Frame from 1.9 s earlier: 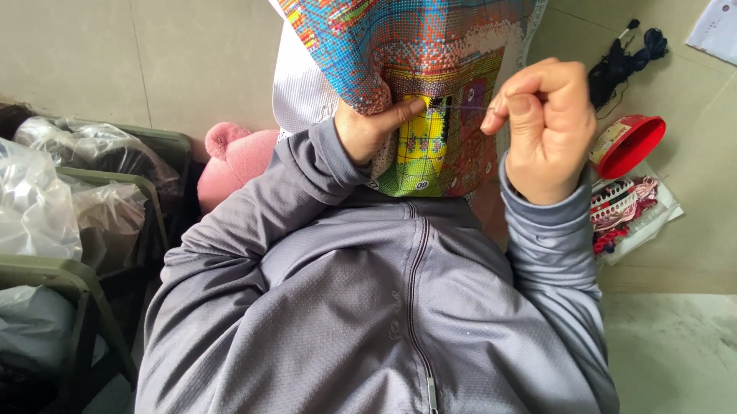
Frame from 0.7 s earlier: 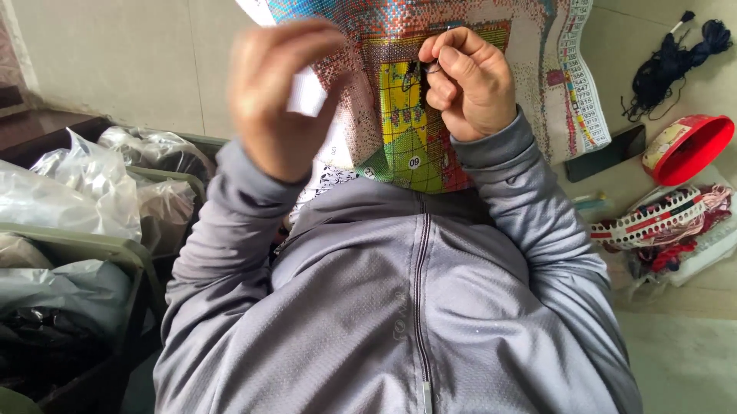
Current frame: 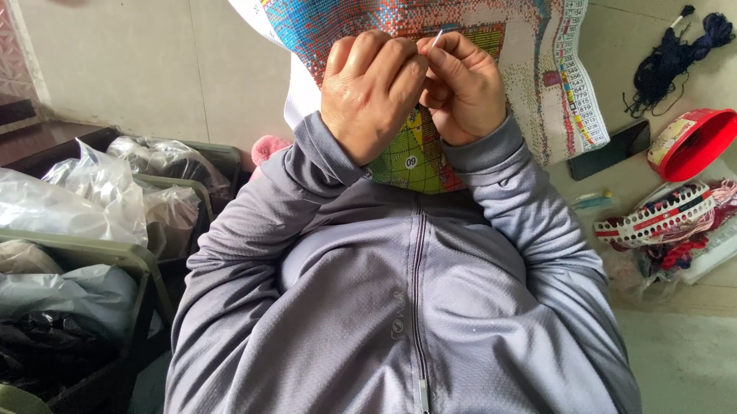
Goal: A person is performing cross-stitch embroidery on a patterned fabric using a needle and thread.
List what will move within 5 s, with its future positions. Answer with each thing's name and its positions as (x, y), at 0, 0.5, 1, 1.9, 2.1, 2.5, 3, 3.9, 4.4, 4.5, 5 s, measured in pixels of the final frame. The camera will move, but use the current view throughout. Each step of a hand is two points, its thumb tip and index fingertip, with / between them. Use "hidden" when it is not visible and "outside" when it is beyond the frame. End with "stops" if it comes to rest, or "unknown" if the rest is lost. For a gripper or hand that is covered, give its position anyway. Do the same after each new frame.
embroidery needle with dark thread: (436, 40) (424, 51) (414, 46) (393, 29) (391, 26) (390, 23) (402, 14) (399, 17) (389, 24) (386, 24) (380, 29)
left hand: (418, 56)/(417, 64) (418, 62)/(415, 74) (400, 32)/(385, 39) (394, 56)/(388, 36) (398, 51)/(386, 48) (374, 38)/(374, 12) (373, 43)/(371, 26) (368, 36)/(375, 37) (366, 39)/(371, 39) (365, 38)/(365, 38) (355, 30)/(347, 32)
right hand: (432, 50)/(436, 53) (432, 49)/(434, 54) (428, 47)/(430, 52) (407, 20)/(410, 24) (406, 17)/(407, 20) (404, 16)/(405, 17) (398, 16)/(403, 23) (394, 19)/(399, 25) (395, 17)/(400, 29) (394, 18)/(398, 30) (389, 21)/(394, 28)

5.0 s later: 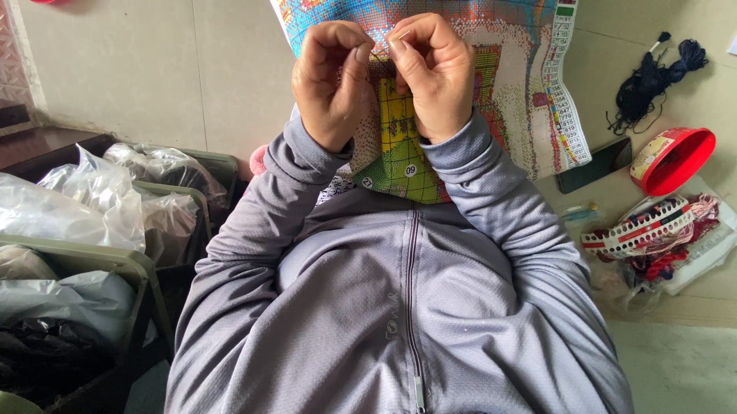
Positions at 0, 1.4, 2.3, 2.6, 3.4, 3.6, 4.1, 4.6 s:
colorful patterned cross-stitch fabric: (405, 94) (395, 70) (428, 100) (424, 109) (422, 115) stops
embroidery needle with dark thread: (386, 46) (390, 96) (452, 151) (458, 161) (447, 148) (446, 148) stops
left hand: (363, 47)/(356, 48) (348, 72)/(344, 40) (427, 126)/(435, 82) (435, 141)/(435, 88) (433, 145)/(436, 99) stops
right hand: (394, 39)/(398, 46) (405, 82)/(409, 81) (477, 144)/(481, 142) (479, 155)/(486, 155) (467, 154)/(454, 146) (468, 153)/(452, 146) (482, 154)/(447, 149) (458, 144)/(449, 143)

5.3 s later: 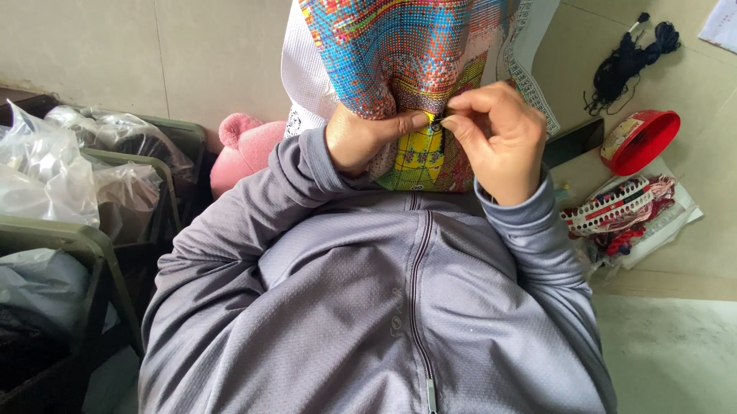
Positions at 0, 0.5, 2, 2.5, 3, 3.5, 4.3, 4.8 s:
embroidery needle with dark thread: (439, 121) (431, 118) (486, 137) (474, 112) (460, 114) (461, 108) (444, 93) (460, 95)
left hand: (442, 115)/(431, 72) (440, 112)/(432, 75) (432, 120)/(427, 66) (429, 110)/(430, 63) (423, 109)/(429, 72) (424, 114)/(430, 72) (430, 106)/(434, 64) (422, 99)/(425, 67)
right hand: (445, 111)/(450, 103) (434, 110)/(430, 119) (515, 133)/(512, 129) (482, 112)/(479, 108) (470, 107)/(470, 104) (469, 102)/(473, 98) (446, 87)/(456, 92) (468, 82)/(473, 91)

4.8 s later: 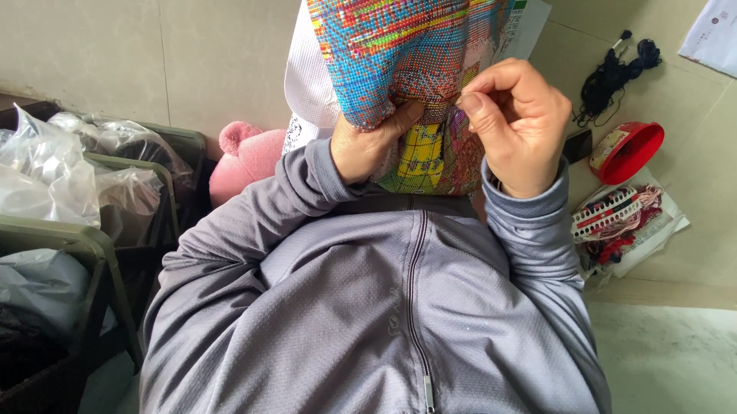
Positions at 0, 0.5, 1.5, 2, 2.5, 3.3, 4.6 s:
embroidery needle with dark thread: (457, 99) (465, 105) (447, 116) (492, 102) (467, 159) (441, 127) (443, 131)
left hand: (420, 104)/(423, 74) (421, 105)/(424, 78) (418, 100)/(423, 84) (416, 99)/(424, 72) (428, 119)/(430, 75) (431, 123)/(428, 75) (436, 129)/(441, 93)
right hand: (464, 86)/(470, 96) (479, 90)/(474, 96) (457, 106)/(456, 110) (482, 103)/(485, 103) (471, 152)/(476, 157) (464, 135)/(449, 126) (451, 127)/(460, 119)

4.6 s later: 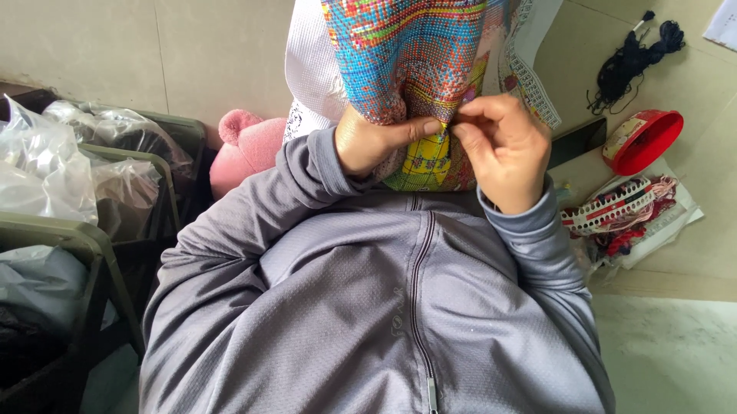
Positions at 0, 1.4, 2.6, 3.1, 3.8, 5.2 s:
embroidery needle with dark thread: (449, 124) (462, 134) (452, 122) (450, 122) (452, 125) (486, 122)
left hand: (442, 122)/(447, 83) (438, 119)/(438, 69) stops
right hand: (458, 120)/(467, 111) (476, 129)/(473, 128) (480, 127)/(459, 125) (472, 115)/(460, 120) (468, 117)/(460, 122) (506, 116)/(498, 118)

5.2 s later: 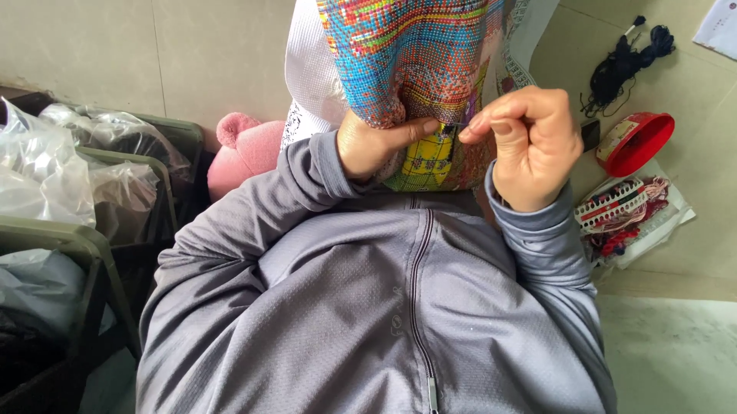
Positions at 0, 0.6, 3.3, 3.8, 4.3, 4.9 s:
colorful patterned cross-stitch fabric: (419, 83) (418, 83) hidden (416, 119) (431, 125) (506, 107)
embroidery needle with dark thread: (484, 123) (456, 119) hidden hidden hidden hidden
right hand: (503, 116)/(495, 119) (477, 123)/(462, 119) unknown

